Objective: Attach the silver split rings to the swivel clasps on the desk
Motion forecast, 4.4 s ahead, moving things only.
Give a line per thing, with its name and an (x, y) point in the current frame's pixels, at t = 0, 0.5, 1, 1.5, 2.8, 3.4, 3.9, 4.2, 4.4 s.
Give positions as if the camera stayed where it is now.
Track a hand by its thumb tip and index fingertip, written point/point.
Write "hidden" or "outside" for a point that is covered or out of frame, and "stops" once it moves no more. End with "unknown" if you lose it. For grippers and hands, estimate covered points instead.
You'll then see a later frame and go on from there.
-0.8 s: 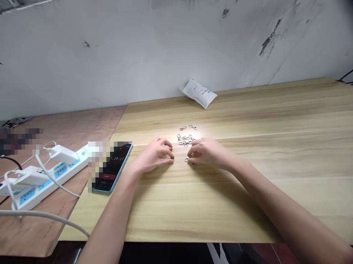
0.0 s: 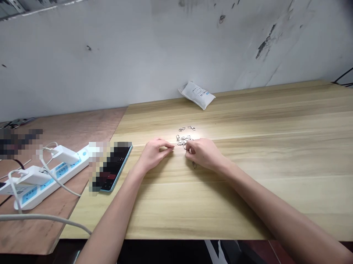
silver swivel clasp: (186, 150) (180, 147) (180, 144) (179, 149) (181, 145) stops
silver swivel clasp: (194, 165) (194, 165) (194, 165) (194, 165) (194, 165) (194, 165) (187, 156) (187, 161) (186, 162)
silver split ring: hidden hidden hidden hidden hidden (162, 156) (169, 156) stops
left hand: (173, 150)/(176, 149) (176, 151)/(173, 151) (178, 152)/(177, 152) (180, 150)/(178, 151) (178, 146)/(177, 148) (162, 155)/(161, 153) (170, 158)/(171, 157) (171, 157)/(172, 157) (168, 156)/(168, 158)
right hand: (190, 152)/(188, 152) (181, 147)/(180, 149) (181, 143)/(181, 147) (177, 153)/(174, 153) (180, 147)/(177, 157) (191, 151)/(199, 155) (194, 158)/(195, 160) (195, 165)/(195, 165) (194, 164)/(196, 165)

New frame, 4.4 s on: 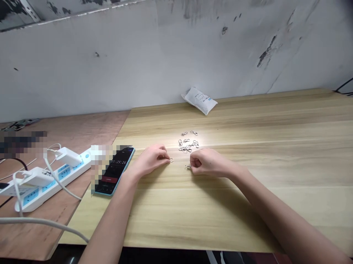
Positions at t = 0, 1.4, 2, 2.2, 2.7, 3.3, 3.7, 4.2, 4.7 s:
silver swivel clasp: (189, 167) (184, 153) (183, 152) (183, 153) (183, 155) (183, 155) stops
silver split ring: (171, 159) (178, 150) (180, 152) (180, 152) (181, 155) (182, 155) (181, 155) (181, 153) (180, 163)
left hand: (171, 160)/(171, 163) (177, 152)/(180, 153) (178, 154)/(179, 153) (178, 154)/(179, 154) (182, 158)/(180, 159) (184, 157)/(183, 155) (184, 158)/(184, 154) (182, 154)/(184, 154) (182, 153)/(183, 156)
right hand: (197, 169)/(199, 171) (188, 156)/(189, 160) (187, 154)/(187, 158) stops

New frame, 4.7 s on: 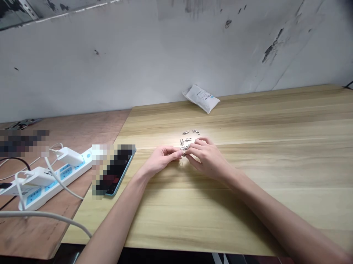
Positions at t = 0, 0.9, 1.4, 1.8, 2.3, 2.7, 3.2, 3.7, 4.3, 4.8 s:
silver split ring: (181, 163) hidden hidden (190, 175) (187, 161) (183, 152) stops
left hand: (184, 153)/(184, 156) (190, 179)/(191, 181) (188, 176)/(188, 176) (189, 177)/(188, 176) (185, 165)/(189, 165) (186, 155)/(185, 152) (183, 151)/(186, 149) (184, 151)/(184, 153) (180, 150)/(179, 150) (181, 152)/(181, 153)

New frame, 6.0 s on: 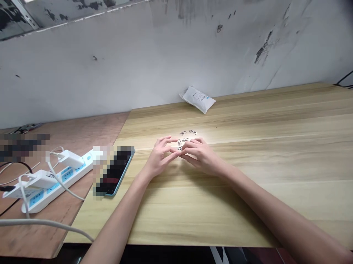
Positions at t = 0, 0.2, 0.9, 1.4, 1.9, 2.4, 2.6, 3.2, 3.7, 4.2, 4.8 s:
silver swivel clasp: hidden hidden hidden hidden hidden hidden hidden (208, 169) (208, 169) (206, 167) (195, 165)
left hand: (178, 153)/(179, 156) (180, 157)/(182, 152) (180, 154)/(181, 155) (181, 158)/(182, 154) (182, 160)/(180, 157) (178, 154)/(179, 155) (178, 154)/(180, 153) (163, 152)/(163, 146) (161, 159)/(162, 160) (166, 161)/(167, 164) (172, 162)/(172, 162)
right hand: (182, 155)/(182, 158) (184, 155)/(184, 159) (183, 155)/(183, 159) (183, 156)/(184, 161) (183, 158)/(184, 163) (183, 157)/(185, 162) (184, 157)/(186, 162) (187, 146)/(186, 150) (210, 157)/(206, 157) (207, 165)/(212, 171) (196, 166)/(199, 167)

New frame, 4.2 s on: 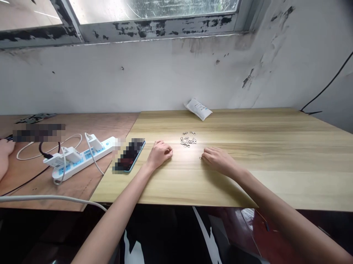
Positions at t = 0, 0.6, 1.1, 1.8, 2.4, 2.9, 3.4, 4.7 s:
silver swivel clasp: (202, 158) (194, 156) (183, 153) (179, 155) (179, 153) (180, 155) (181, 156) (177, 154)
left hand: (171, 151)/(171, 153) (176, 151)/(176, 152) (178, 153)/(178, 153) (179, 154)/(178, 154) (178, 153)/(177, 153) (179, 154)/(178, 156) (179, 156)/(181, 157) (176, 152)/(177, 153)
right hand: (203, 155)/(206, 161) (195, 155)/(197, 157) (185, 153)/(185, 154) (180, 155)/(180, 154) (179, 154)/(177, 154) (180, 154)/(180, 157) (182, 153)/(182, 155) (178, 154)/(177, 154)

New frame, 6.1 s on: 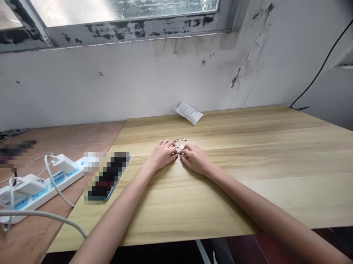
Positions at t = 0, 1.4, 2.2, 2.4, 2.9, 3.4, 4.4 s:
silver split ring: (179, 154) (174, 150) (175, 151) (175, 152) (176, 152) (175, 153) (173, 159)
right hand: (182, 155)/(180, 155) (177, 152)/(177, 155) (177, 153)/(176, 154) (177, 153)/(175, 155) (179, 152)/(177, 155) (181, 154)/(178, 159) (180, 159)/(176, 164)

